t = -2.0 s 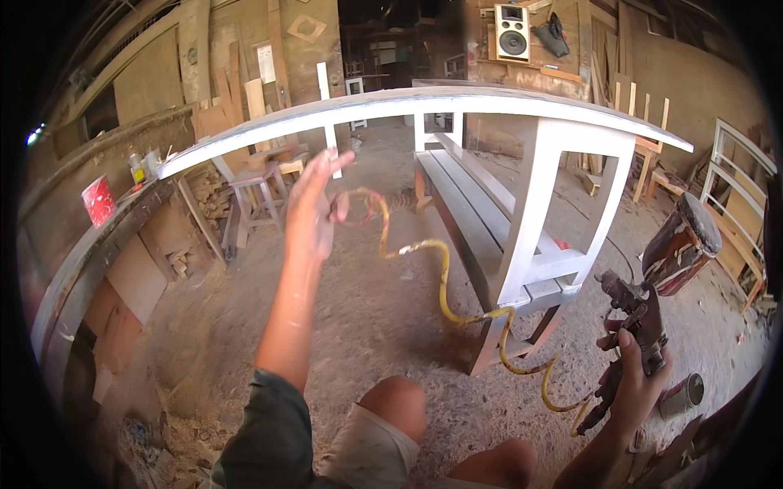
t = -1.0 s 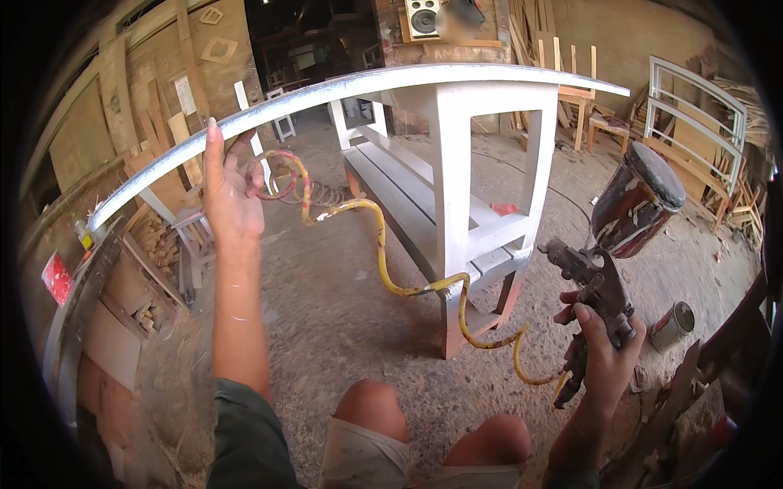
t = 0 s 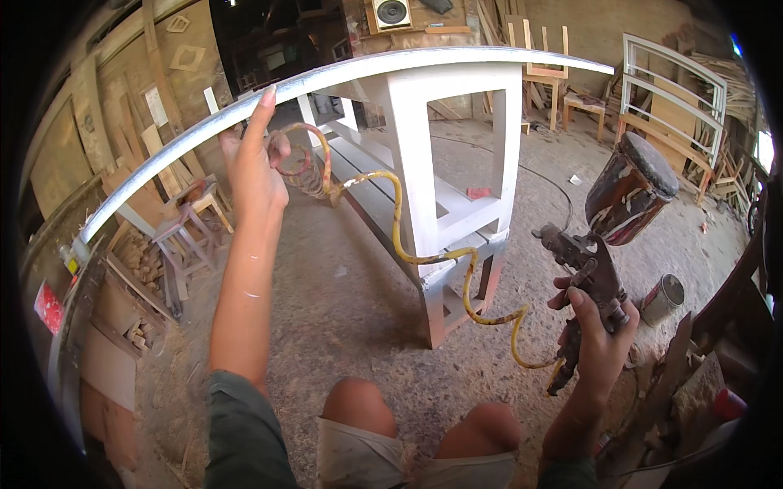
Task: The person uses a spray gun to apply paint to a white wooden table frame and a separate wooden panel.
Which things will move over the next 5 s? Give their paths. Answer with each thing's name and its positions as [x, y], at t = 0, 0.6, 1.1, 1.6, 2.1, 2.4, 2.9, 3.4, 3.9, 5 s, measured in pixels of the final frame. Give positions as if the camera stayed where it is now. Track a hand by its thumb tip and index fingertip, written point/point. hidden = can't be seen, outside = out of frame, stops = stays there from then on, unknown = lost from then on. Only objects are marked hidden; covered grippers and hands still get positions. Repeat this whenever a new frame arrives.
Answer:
paint spray gun with cup: [596, 263] [602, 265] [606, 270] [617, 273] [664, 160] [643, 130] [600, 135] [566, 158] [616, 122] [603, 124]
yellow coiled air hose: [396, 226] [413, 221] [413, 223] [418, 261] [498, 359] [489, 333] [464, 332] [449, 345] [472, 333] [470, 342]
left hand: [270, 94]/[251, 99] [286, 80]/[250, 93] [292, 80]/[252, 97] [287, 145]/[290, 149] [411, 387]/[391, 361] [409, 387]/[388, 363] [399, 383]/[381, 361] [400, 383]/[382, 361] [405, 381]/[387, 361] [406, 383]/[388, 361]
right hand: [576, 291]/[577, 277] [582, 293]/[582, 275] [585, 294]/[584, 278] [599, 296]/[600, 284] [646, 177]/[645, 185] [623, 133]/[621, 144] [576, 153]/[575, 153] [538, 198]/[533, 184] [600, 135]/[597, 146] [589, 152]/[588, 159]

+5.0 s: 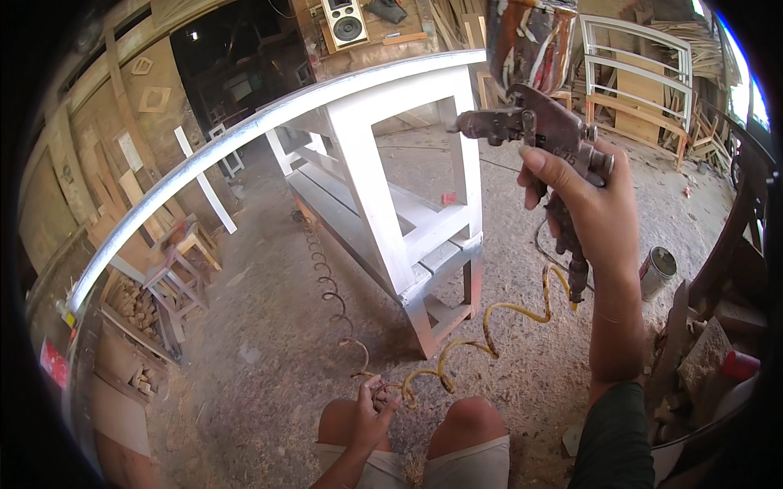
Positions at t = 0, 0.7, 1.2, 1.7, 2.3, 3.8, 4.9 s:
paint spray gun with cup: [541, 120] [560, 116] [586, 106] [537, 144] [448, 325] [534, 287] [497, 251]
yellow coiled air hose: [445, 355] [449, 356] [460, 347] [439, 358] [409, 406] [436, 389] [423, 369]
left hand: [398, 398]/[379, 379] [398, 399]/[378, 380] [398, 399]/[380, 380] [384, 392]/[370, 377] [387, 406]/[389, 405] [398, 396]/[401, 392] [386, 385]/[388, 384]
right hand: [526, 154]/[532, 159] [545, 136]/[552, 149] [561, 120]/[570, 134] [517, 177]/[524, 189] [440, 389]/[437, 337] [509, 317]/[528, 298] [478, 277]/[493, 260]

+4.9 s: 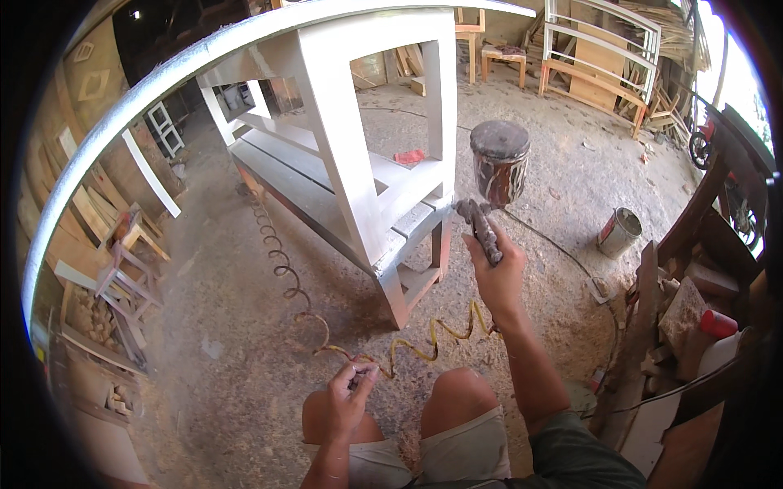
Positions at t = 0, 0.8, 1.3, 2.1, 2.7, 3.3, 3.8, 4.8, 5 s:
paint spray gun with cup: [487, 210] [526, 102] [498, 153] [539, 202] [494, 166] [506, 145] [501, 178] [517, 166] [480, 171]
yellow coiled air hose: [416, 348] [418, 321] [427, 328] [426, 349] [420, 357] [466, 331] [469, 328] [476, 312] [452, 318]
left hand: [374, 371]/[376, 368] [370, 370]/[370, 367] [371, 369]/[372, 367] [392, 379]/[392, 372] [360, 403]/[365, 401] [384, 400]/[387, 395] [380, 396]/[383, 393] [380, 401]/[381, 397] [364, 410]/[365, 406]
right hand: [468, 239]/[481, 220] [490, 133]/[507, 112] [476, 183]/[491, 162] [529, 231]/[550, 228] [492, 193]/[512, 187] [512, 165]/[527, 153] [514, 209]/[505, 190] [524, 198]/[519, 175] [499, 209]/[487, 185]

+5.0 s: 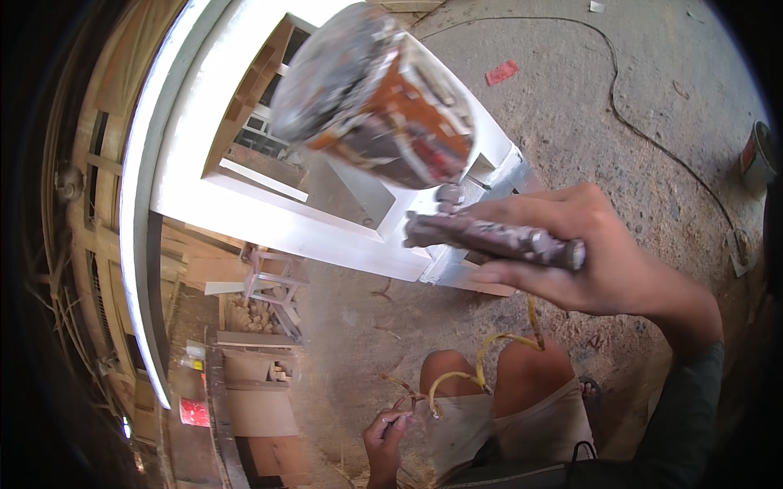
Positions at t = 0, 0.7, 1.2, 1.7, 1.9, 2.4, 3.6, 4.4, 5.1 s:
paint spray gun with cup: [450, 202] [493, 254] [446, 211] [334, 77] [253, 28] [404, 161] [617, 210] [527, 347] [394, 385]
yellow coiled air hose: [465, 375] [483, 377] [465, 374] [447, 355] [431, 336] [460, 374] [485, 412] [455, 377] [381, 365]
left hand: [404, 420]/[408, 415] [404, 424]/[409, 419] [405, 424]/[410, 418] [400, 424]/[404, 417] [397, 424]/[400, 417] [402, 422]/[407, 415] [412, 420]/[422, 416] [412, 388]/[428, 380] [386, 381]/[408, 373]
right hand: [490, 273]/[469, 224] [528, 305]/[515, 271] [491, 283]/[468, 231] [354, 174]/[338, 60] [335, 115]/[334, 26] [450, 273]/[432, 186] [596, 251]/[600, 253] [508, 412]/[516, 362] [408, 437]/[399, 405]

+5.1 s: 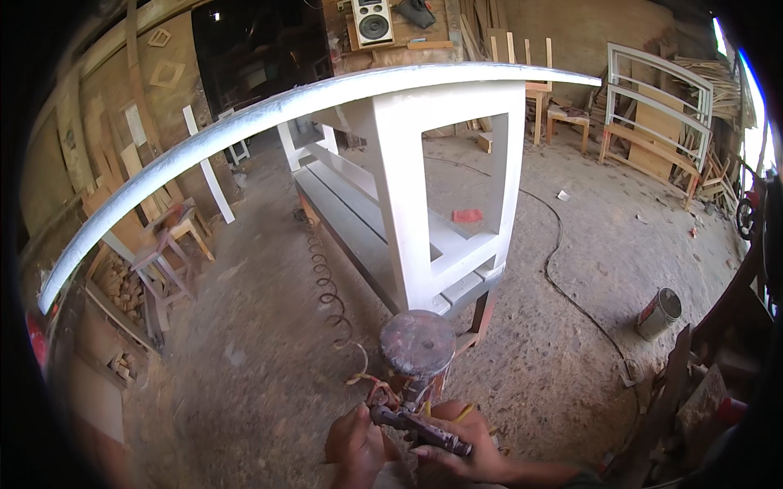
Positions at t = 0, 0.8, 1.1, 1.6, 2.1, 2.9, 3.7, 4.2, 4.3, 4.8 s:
paint spray gun with cup: [414, 397] [439, 386] [492, 361] [474, 365] [508, 302] [538, 304] [508, 333] [535, 250] [545, 228] [622, 160]
yellow coiled air hose: [377, 386] [375, 387] [419, 395] [419, 406] [417, 399] [426, 400] [452, 409] [469, 386] [469, 381] [500, 337]
left hand: [363, 409]/[381, 406] [342, 418]/[364, 387] [378, 425]/[374, 403] [370, 426]/[355, 403] [366, 423]/[352, 402] [368, 425]/[353, 402] [366, 441]/[353, 420] [361, 445]/[349, 428] [358, 445]/[346, 430] [353, 438]/[349, 425]
right hand: [418, 453]/[414, 418] [429, 442]/[434, 404] [473, 408]/[489, 366] [463, 407]/[474, 373] [483, 369]/[509, 314] [518, 365]/[537, 312] [516, 371]/[516, 339] [546, 295]/[540, 262] [555, 277]/[548, 243] [610, 186]/[602, 171]

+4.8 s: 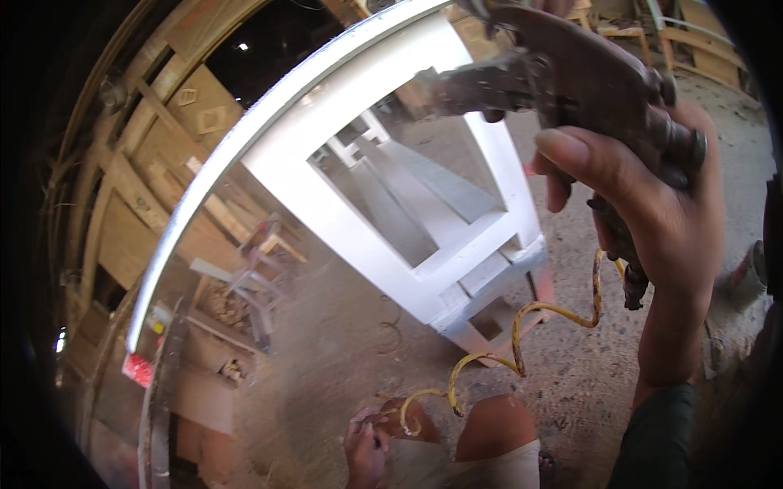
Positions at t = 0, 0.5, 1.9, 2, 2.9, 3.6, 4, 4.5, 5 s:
paint spray gun with cup: [575, 73] [600, 94] [594, 274] [598, 262] [643, 102] [612, 266] [611, 227] [631, 118] [648, 43]
yellow coiled air hose: [471, 359] [494, 361] [482, 434] [479, 434] [473, 387] [528, 403] [541, 373] [536, 338] [519, 319]
left hand: [369, 427]/[374, 414] [380, 417]/[386, 412] [372, 428]/[381, 410] [372, 430]/[381, 411] [369, 423]/[375, 409] [383, 420]/[390, 403] [390, 412]/[398, 397] [389, 405]/[398, 395] [383, 403]/[392, 396]
right hand: [546, 146]/[547, 112] [564, 203]/[593, 111] [576, 326]/[593, 287] [580, 317]/[598, 275] [604, 172]/[618, 142] [605, 311]/[614, 278] [607, 266]/[609, 241] [630, 158]/[630, 154] [641, 82]/[636, 89]

